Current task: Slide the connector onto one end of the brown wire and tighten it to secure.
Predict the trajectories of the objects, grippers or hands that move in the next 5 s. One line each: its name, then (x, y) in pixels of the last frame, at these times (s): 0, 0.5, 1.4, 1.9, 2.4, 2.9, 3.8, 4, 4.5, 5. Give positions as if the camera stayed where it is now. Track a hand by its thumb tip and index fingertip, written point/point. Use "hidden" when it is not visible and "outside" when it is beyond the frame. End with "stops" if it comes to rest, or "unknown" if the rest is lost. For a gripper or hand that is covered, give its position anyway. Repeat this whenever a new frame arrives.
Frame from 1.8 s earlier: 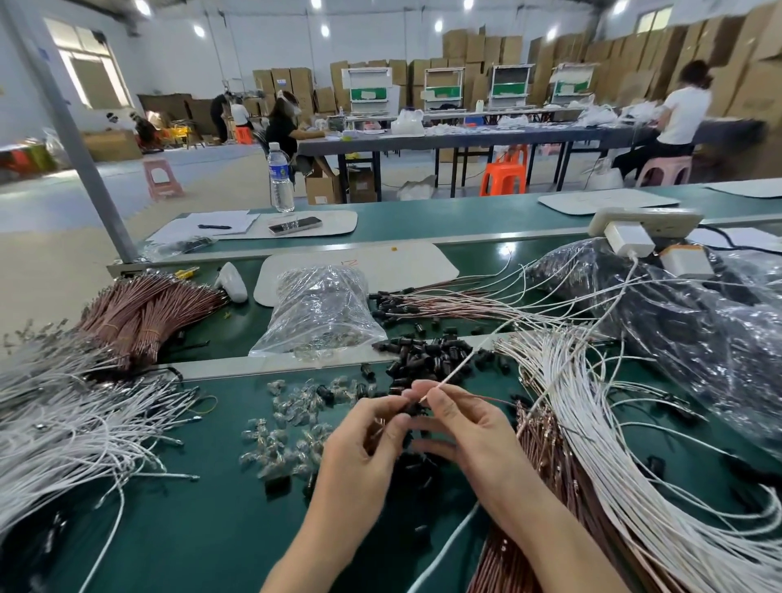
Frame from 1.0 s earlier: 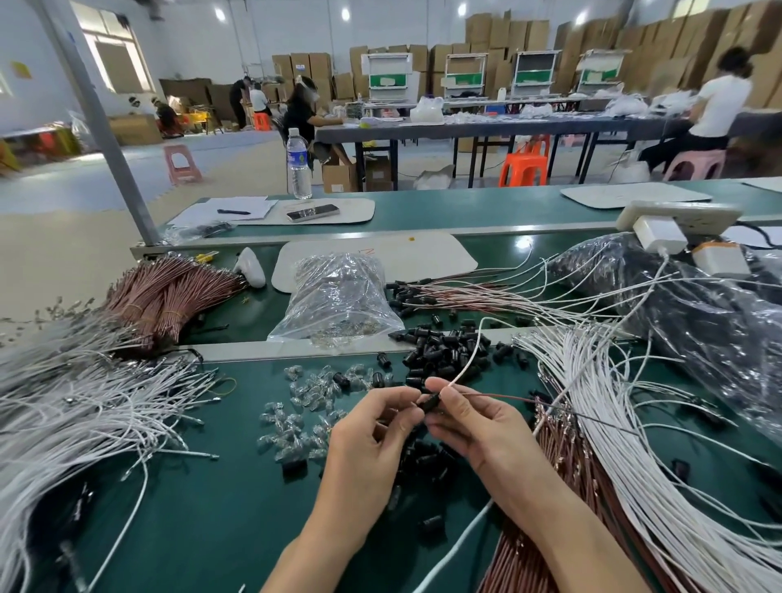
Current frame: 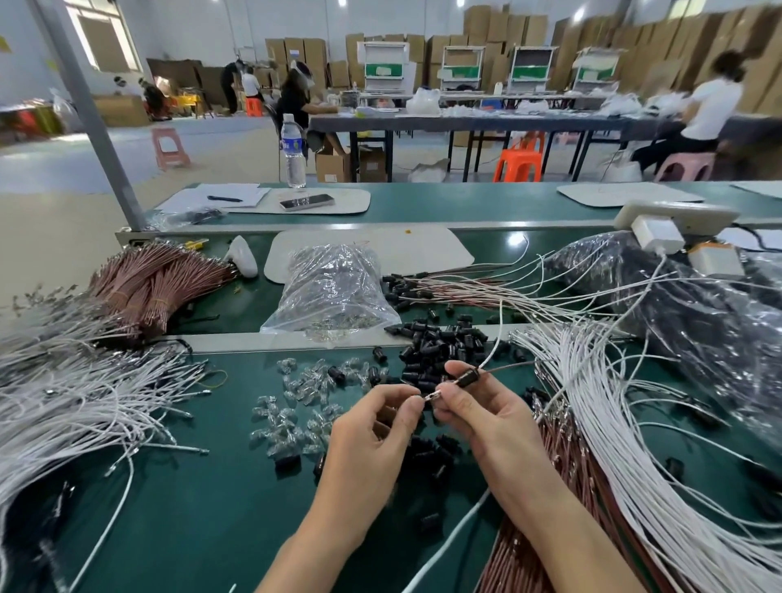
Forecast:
black connector: (466, 379) (457, 383) (452, 383) (454, 387) (472, 376) (479, 377) (484, 377) (471, 383) stops
white wire: (496, 345) (486, 348) (479, 347) (481, 349) (497, 347) (505, 347) (509, 349) (494, 352) stops
brown wire: (511, 366) (504, 367) (485, 349) (493, 358) (509, 357) (518, 363) (522, 367) (513, 370) (509, 373) (511, 366)
clear plastic insert: hidden hidden hidden hidden hidden hidden (399, 375) (414, 389) (424, 397) (427, 396)
left hand: (418, 401)/(425, 393) (420, 402)/(430, 406) (416, 405)/(426, 407) (420, 407)/(428, 409) (313, 448)/(334, 414) (346, 433)/(344, 417) (400, 374)/(410, 366) (410, 395)/(416, 377) (418, 403)/(426, 394) (419, 405)/(429, 395)
right hand: (443, 391)/(441, 364) (433, 397)/(432, 367) (435, 399)/(433, 366) (427, 401)/(413, 394) (445, 387)/(432, 385) (450, 388)/(437, 386) (454, 384)/(442, 382) (444, 391)/(429, 389) (441, 394)/(423, 390) (441, 393)/(422, 388)

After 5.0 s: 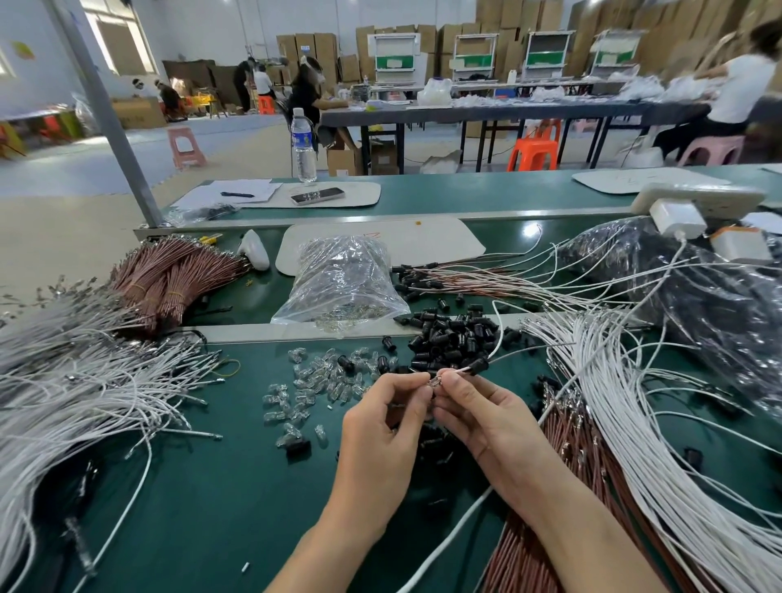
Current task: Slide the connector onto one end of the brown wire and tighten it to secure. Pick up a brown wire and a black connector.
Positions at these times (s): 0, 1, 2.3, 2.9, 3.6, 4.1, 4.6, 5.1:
black connector: (478, 366) (465, 372) (409, 380) (387, 391) (315, 362) (291, 225) hidden hidden
white wire: (500, 337) (486, 344) (492, 359) (485, 373) (424, 360) (430, 190) hidden hidden
brown wire: (519, 351) (511, 360) (513, 369) (502, 382) (424, 363) (430, 193) hidden hidden
left hand: (426, 391)/(436, 380) (428, 399)/(437, 382) (422, 389)/(415, 373) (405, 381)/(399, 412) (342, 352)/(354, 353) (304, 214)/(325, 214) (436, 306)/(444, 318) (588, 435)/(547, 434)
right hand: (448, 378)/(430, 374) (439, 384)/(418, 380) (433, 384)/(436, 380) (435, 386)/(424, 388) (475, 365)/(459, 351) (527, 167)/(512, 157) (529, 279)/(520, 278) (566, 290)/(552, 279)

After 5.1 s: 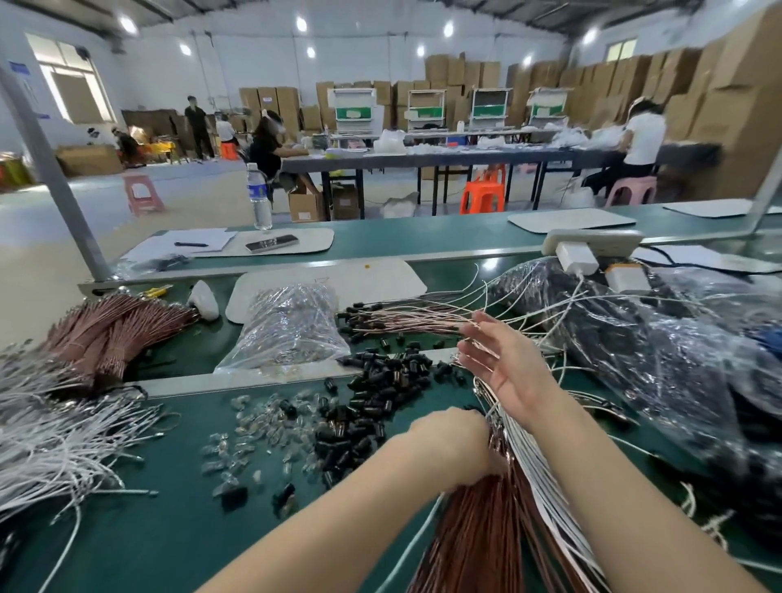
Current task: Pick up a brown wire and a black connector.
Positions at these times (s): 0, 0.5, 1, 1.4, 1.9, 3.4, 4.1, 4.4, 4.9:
brown wire: hidden (448, 390) (289, 343) (297, 400) (258, 410) (284, 408) (287, 411) stops
black connector: hidden hidden hidden hidden (369, 428) (398, 375) (399, 377) (395, 381) (387, 389)
left hand: (502, 455)/(465, 458) (448, 336)/(443, 362) (201, 297)/(219, 314) (269, 385)/(285, 389) (277, 399)/(282, 409) (290, 412)/(298, 403) stops
right hand: (480, 325)/(468, 316) (503, 321)/(481, 316) (382, 387)/(361, 394) (358, 399)/(350, 400) (346, 421)/(350, 421) (405, 374)/(393, 366) (406, 383)/(401, 367) (402, 385)/(395, 369) (392, 389)/(384, 372)

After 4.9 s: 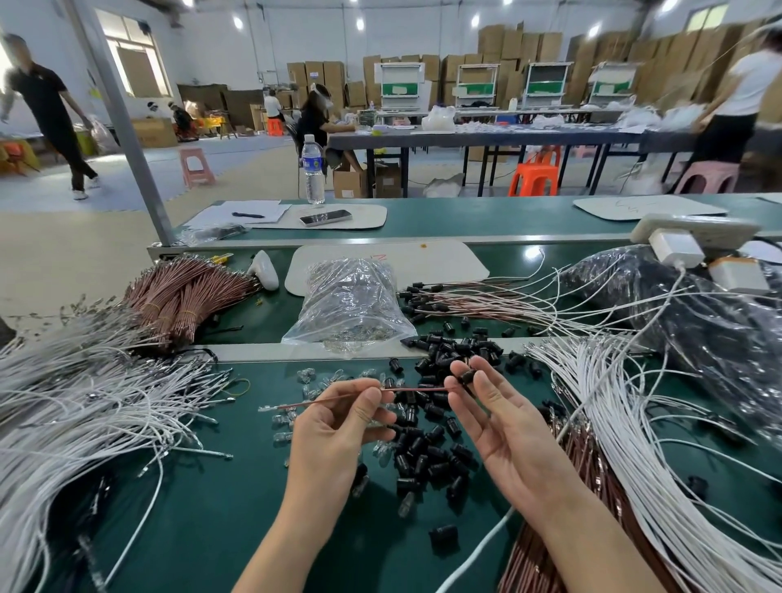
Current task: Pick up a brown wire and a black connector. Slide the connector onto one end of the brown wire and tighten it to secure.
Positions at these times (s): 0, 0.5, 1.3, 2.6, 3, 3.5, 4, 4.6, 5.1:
brown wire: (367, 393) (400, 393) (485, 375) (714, 369) (710, 351) (540, 354) (506, 353) (559, 363) (552, 358)
black connector: (468, 378) (435, 389) (436, 389) (647, 359) (636, 349) (494, 374) (455, 386) (500, 370) (491, 371)
white wire: hidden hidden hidden hidden (573, 253) (416, 359) (339, 395) (355, 398) (352, 397)
left hand: (373, 394)/(383, 387) (393, 400)/(401, 400) (396, 403)/(402, 397) (577, 382)/(573, 391) (569, 278)/(571, 291) (338, 333)/(356, 336) (416, 391)/(422, 396) (380, 392)/(392, 390) (374, 390)/(387, 390)
right hand: (476, 379)/(463, 359) (443, 396)/(433, 375) (444, 393)/(434, 372) (655, 360)/(647, 340) (641, 349)/(638, 332) (498, 375)/(484, 358) (463, 385)/(452, 364) (503, 378)/(491, 355) (494, 379)/(483, 353)

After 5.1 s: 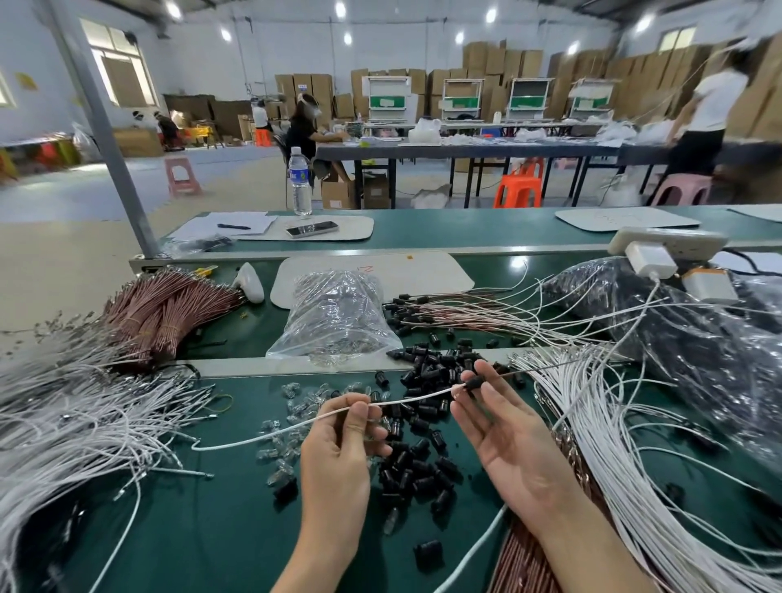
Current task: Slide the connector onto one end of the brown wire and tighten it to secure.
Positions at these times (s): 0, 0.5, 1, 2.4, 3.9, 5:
brown wire: (533, 369) (484, 399) (494, 408) (407, 371) (515, 411) (520, 398)
black connector: (474, 383) (420, 412) (405, 414) (336, 387) (417, 421) (466, 406)
white wire: (336, 412) (356, 424) (353, 418) (407, 357) (509, 397) (520, 396)
left hand: (358, 405)/(371, 404) (399, 414)/(407, 407) (395, 414)/(399, 401) (323, 391)/(328, 388) (396, 414)/(406, 418) (406, 422)/(410, 412)
right hand: (477, 391)/(467, 365) (432, 417)/(418, 395) (433, 409)/(418, 401) (436, 402)/(422, 380) (433, 412)/(423, 385) (433, 415)/(435, 391)

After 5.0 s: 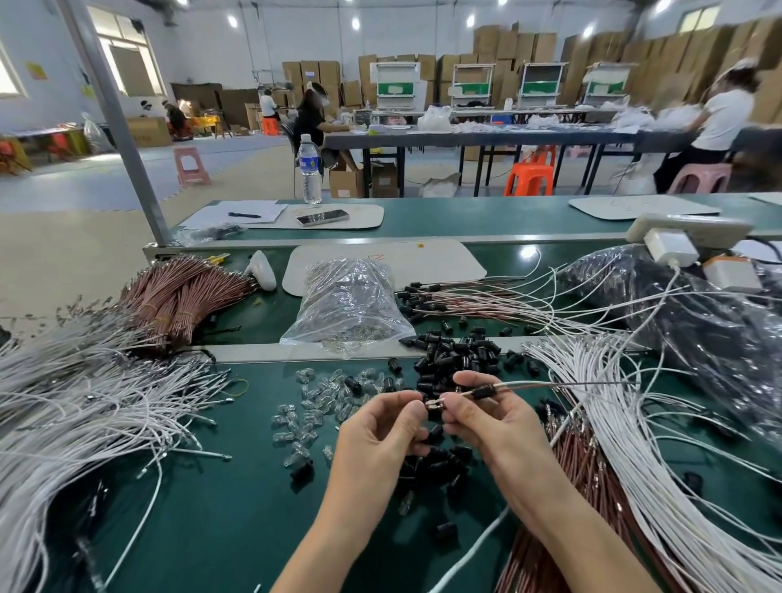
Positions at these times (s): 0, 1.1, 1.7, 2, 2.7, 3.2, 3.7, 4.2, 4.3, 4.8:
clear plastic insert: hidden hidden hidden hidden hidden (415, 401) (432, 408) stops
left hand: (422, 407)/(426, 398) (419, 409)/(427, 423) (421, 407)/(430, 417) (315, 404)/(309, 386) (348, 394)/(348, 386) (413, 397)/(416, 391) (422, 408)/(424, 405) (424, 408)/(424, 408) stops
right hand: (450, 401)/(451, 377) (438, 406)/(443, 368) (430, 410)/(433, 380) (451, 407)/(448, 376) (448, 409)/(444, 382) (448, 404)/(453, 392) (446, 406)/(453, 398) stops

